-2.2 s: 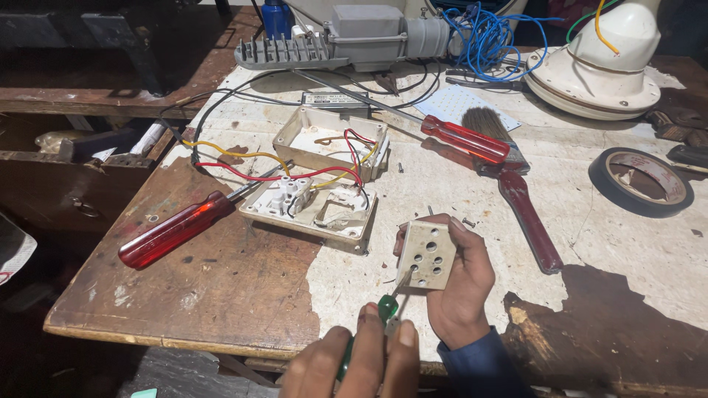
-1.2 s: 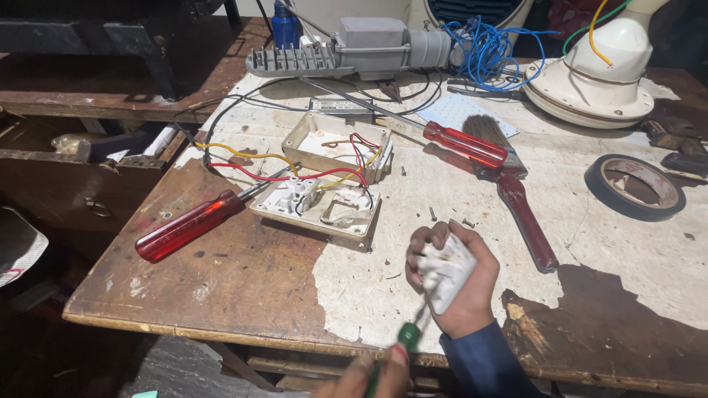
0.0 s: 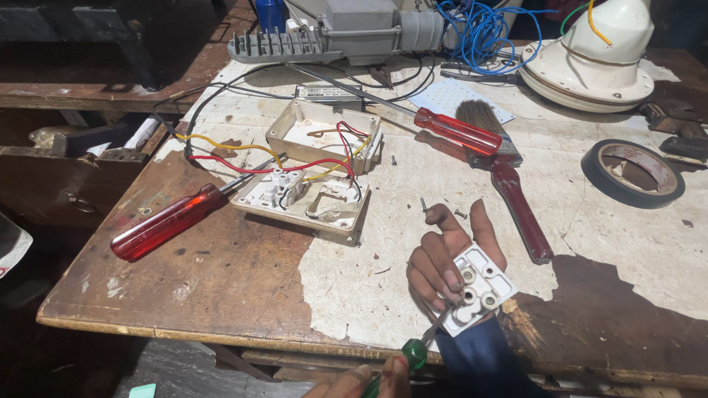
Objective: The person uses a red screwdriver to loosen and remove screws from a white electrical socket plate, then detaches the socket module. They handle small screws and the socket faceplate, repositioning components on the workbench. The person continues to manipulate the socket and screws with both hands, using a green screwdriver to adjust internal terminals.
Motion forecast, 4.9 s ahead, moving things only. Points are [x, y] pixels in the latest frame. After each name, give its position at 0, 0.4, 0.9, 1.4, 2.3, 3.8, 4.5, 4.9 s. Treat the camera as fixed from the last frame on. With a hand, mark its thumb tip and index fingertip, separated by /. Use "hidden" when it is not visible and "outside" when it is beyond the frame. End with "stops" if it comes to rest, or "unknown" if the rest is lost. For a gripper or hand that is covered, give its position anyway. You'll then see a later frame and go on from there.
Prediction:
white socket module: [475, 290] [445, 281] [447, 276] [434, 274] [414, 229] [427, 246] stops
small green screwdriver: [414, 355] [393, 333] [369, 313] [301, 272] [297, 251] stops
thick red screwdriver: [188, 213] [188, 213] [188, 213] [188, 213] [188, 213] [217, 305] [299, 310] [301, 298]
left hand: [406, 366]/[399, 341] [416, 351]/[423, 320] [364, 327]/[346, 293] [279, 281]/[270, 244] [409, 262]/[340, 211] [162, 327]/[147, 271] [222, 347]/[214, 299] [225, 333]/[211, 288]
right hand: [483, 201]/[431, 217] [440, 199]/[391, 228] [450, 208]/[411, 223] [452, 200]/[401, 213] [466, 201]/[409, 199] [434, 202]/[411, 223] stops

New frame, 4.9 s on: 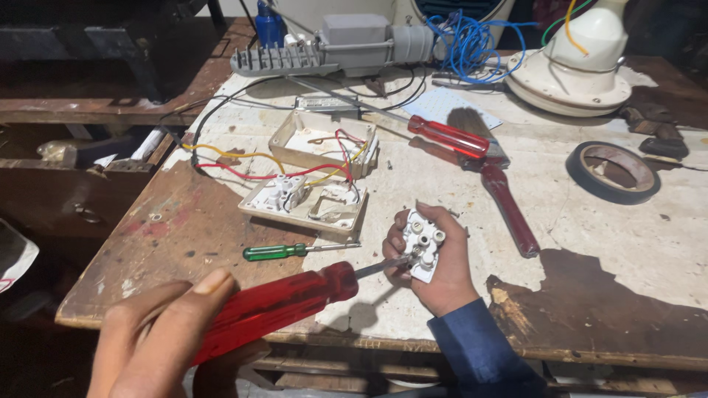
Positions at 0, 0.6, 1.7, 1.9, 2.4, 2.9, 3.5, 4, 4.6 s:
white socket module: [421, 245] [420, 245] [415, 244] [415, 245] [421, 234] [419, 221] [416, 240] [416, 242] [431, 250]
thick red screwdriver: [304, 295] [305, 286] [313, 279] [314, 279] [352, 220] [374, 212] [399, 205] [408, 212] hidden
left hand: [233, 329]/[219, 286] [240, 308]/[231, 260] [269, 327]/[268, 274] [283, 326]/[277, 256] [328, 306]/[425, 247] [310, 293]/[426, 230] [313, 223]/[374, 204] [349, 214]/[360, 183] [420, 193]/[409, 191]
right hand: [424, 205]/[406, 224] [421, 204]/[404, 224] [418, 205]/[399, 225] [417, 205]/[400, 225] [415, 200]/[398, 218] [429, 205]/[410, 220] [421, 205]/[407, 219] [421, 209]/[398, 219] [431, 200]/[400, 207]

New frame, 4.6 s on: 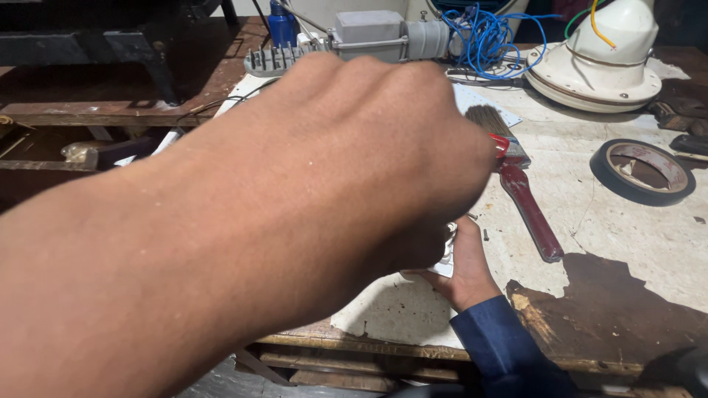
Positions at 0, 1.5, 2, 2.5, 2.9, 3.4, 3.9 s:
white socket module: [446, 252] [437, 243] stops
thick red screwdriver: hidden hidden [401, 227] [387, 219] [365, 222] [335, 235] [328, 247]
left hand: [439, 199]/[427, 196] [356, 186]/[360, 171] [332, 209]/[340, 183] [311, 223]/[332, 178] [144, 292]/[233, 199] [237, 264]/[234, 226] [261, 260]/[261, 243]
right hand: [446, 200]/[414, 208] [446, 206]/[426, 224] stops

